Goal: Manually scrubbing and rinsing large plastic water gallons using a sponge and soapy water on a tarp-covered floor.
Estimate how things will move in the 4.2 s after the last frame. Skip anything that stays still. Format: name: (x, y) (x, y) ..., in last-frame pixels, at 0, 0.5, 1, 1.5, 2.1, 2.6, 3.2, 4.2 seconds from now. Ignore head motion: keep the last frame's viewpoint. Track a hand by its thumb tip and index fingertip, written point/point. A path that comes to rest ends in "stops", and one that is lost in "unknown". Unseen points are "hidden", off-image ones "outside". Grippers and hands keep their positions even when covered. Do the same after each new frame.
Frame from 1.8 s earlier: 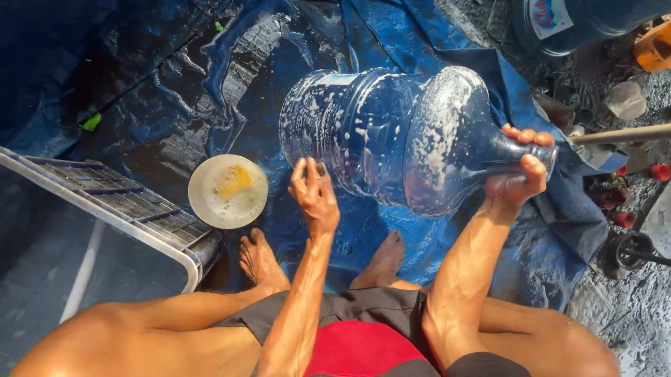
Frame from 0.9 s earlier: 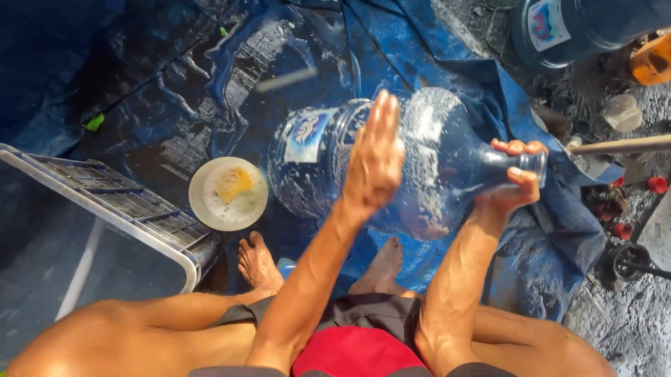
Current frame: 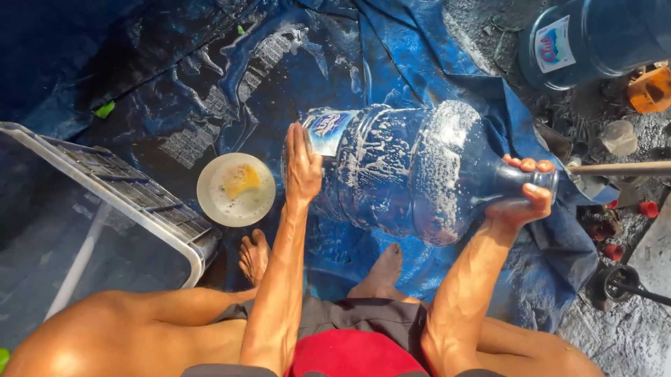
large clear blue AURA water jug: (407, 173) (409, 186) (413, 189) (405, 171) (385, 147) (439, 132) (451, 146) (445, 165)
small wooden scrub brush: (305, 147) (329, 158) (288, 167) (380, 197) (537, 204) (428, 98) (233, 195) (473, 177)
small white and red sticker: hidden hidden hidden hidden hidden (490, 153) (513, 184) hidden
left hand: (318, 158)/(306, 132) (333, 143)/(328, 120) (296, 161)/(282, 145) (391, 244)/(386, 128) (525, 239)/(543, 157) (426, 139)/(433, 41) (249, 199)/(233, 182) (439, 197)/(495, 148)
right hand: (529, 193)/(542, 169) (535, 204)/(545, 174) (527, 195)/(520, 174) (531, 209)/(519, 191) (485, 177)/(480, 167) (518, 166)/(550, 125) (528, 185)/(554, 138) (545, 198)/(542, 197)

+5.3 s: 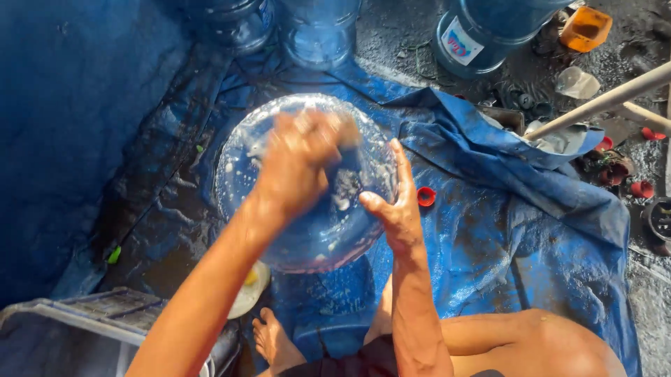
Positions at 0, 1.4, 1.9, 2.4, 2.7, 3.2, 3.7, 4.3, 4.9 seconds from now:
large clear blue AURA water jug: (309, 184) (317, 169) (312, 173) (306, 166) (299, 174) (310, 161) (308, 170) (307, 173) (313, 161)
small wooden scrub brush: (335, 134) (287, 182) (262, 173) (236, 182) (274, 189) (338, 117) (356, 115) (358, 146) (326, 167)
left hand: (331, 168)/(349, 143) (265, 220)/(284, 196) (256, 203)/(268, 181) (249, 226)/(259, 197) (273, 217)/(283, 186) (334, 157)/(348, 124) (339, 141)/(351, 108) (329, 159)/(347, 135) (293, 192)/(297, 163)
right hand: (358, 199)/(394, 140) (370, 170)/(394, 127) (360, 170)/(377, 122) (353, 145)/(368, 105) (344, 153)/(355, 106) (341, 195)/(389, 147) (345, 183)/(386, 136) (355, 187)/(383, 136) (361, 166)/(387, 124)

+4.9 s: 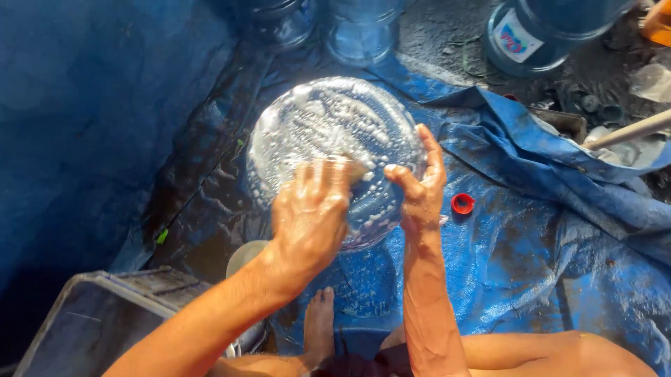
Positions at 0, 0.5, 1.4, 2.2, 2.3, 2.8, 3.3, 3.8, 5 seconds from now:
large clear blue AURA water jug: (335, 164) (346, 166) (355, 165) (321, 178) (323, 181) (322, 202) (321, 196) (326, 206) (312, 198)
small wooden scrub brush: (348, 171) (282, 162) (290, 162) (368, 154) (324, 104) (387, 128) (396, 131) (383, 178) (351, 114)
left hand: (315, 194)/(319, 166) (287, 193)/(290, 157) (298, 190)/(317, 166) (356, 171)/(363, 143) (331, 142)/(342, 121) (366, 160)/(389, 136) (384, 162)/(401, 139) (376, 172)/(387, 146) (361, 147)/(369, 107)
right hand: (383, 173)/(414, 130) (403, 159)/(424, 121) (417, 163)/(433, 118) (361, 203)/(411, 154) (360, 203)/(408, 152) (375, 212)/(394, 152) (369, 205)/(397, 159) (375, 213)/(414, 164) (358, 200)/(389, 142)

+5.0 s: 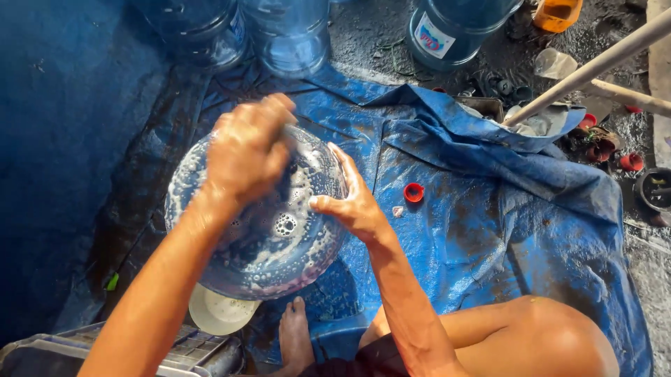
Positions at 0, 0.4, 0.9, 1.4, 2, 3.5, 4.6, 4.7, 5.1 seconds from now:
large clear blue AURA water jug: (258, 213) (269, 207) (244, 233) (261, 226) (246, 223) (244, 219) (237, 220) (242, 220) (252, 225)
small wooden scrub brush: (279, 124) (251, 134) (301, 161) (260, 142) (264, 140) (301, 167) (247, 140) (218, 129) (249, 143)
left hand: (296, 154)/(295, 114) (280, 155)/(263, 116) (311, 184)/(317, 148) (282, 166)/(271, 118) (279, 159)/(273, 115) (298, 165)/(296, 133) (272, 158)/(248, 116) (236, 137)/(198, 98) (264, 152)/(242, 108)
right hand: (304, 206)/(326, 145) (318, 206)/(346, 155) (288, 228)/(313, 164) (307, 201)/(319, 159) (289, 209)/(310, 157) (292, 219)/(320, 157) (304, 212)/(314, 157) (307, 212)/(316, 156) (313, 199)/(314, 147)

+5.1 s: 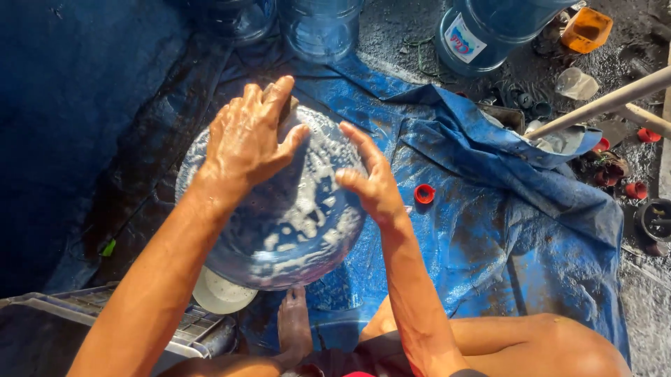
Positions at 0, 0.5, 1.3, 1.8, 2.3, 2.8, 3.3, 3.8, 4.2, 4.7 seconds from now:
large clear blue AURA water jug: (273, 196) (276, 197) (290, 188) (277, 204) (284, 194) (272, 197) (283, 194) (285, 197) (285, 209) (280, 186)
small wooden scrub brush: (282, 111) (351, 163) (275, 99) (356, 171) (306, 116) (330, 135) (311, 127) (298, 119) (307, 118) (355, 137)
left hand: (296, 123)/(282, 73) (351, 156)/(365, 114) (306, 126)/(289, 83) (357, 160)/(362, 126) (328, 136)/(322, 94) (337, 152)/(349, 106) (335, 146)/(322, 103) (313, 131)/(301, 98) (323, 129)/(303, 81) (364, 147)/(367, 98)
right hand: (340, 178)/(344, 126) (333, 201)/(358, 138) (340, 183)/(355, 125) (333, 202)/(345, 135) (338, 194)/(366, 139) (329, 197)/(350, 139) (338, 187)/(356, 133) (340, 195)/(355, 134) (347, 196)/(355, 139) (331, 207)/(356, 160)

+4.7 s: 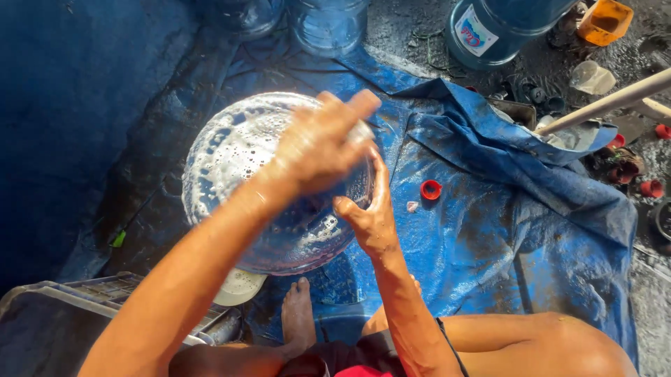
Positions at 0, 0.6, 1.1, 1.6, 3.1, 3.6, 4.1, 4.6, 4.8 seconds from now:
large clear blue AURA water jug: (279, 184) (273, 197) (294, 201) (291, 206) hidden (274, 177) (228, 203) (285, 189) (290, 184)
small wooden scrub brush: (354, 136) (317, 140) (262, 118) (204, 229) hidden hidden hidden hidden hidden
green plastic cup: hidden hidden hidden outside outside outside outside (67, 362) (119, 242)
left hand: (363, 146)/(368, 96) (338, 147)/(322, 100) (272, 122)/(263, 78) (225, 234)/(195, 197) outside outside outside (28, 363)/(48, 327) (82, 236)/(104, 211)
right hand: (328, 207)/(357, 159) (324, 201)/(356, 139) (356, 199)/(367, 147) (358, 172)/(356, 136) unknown

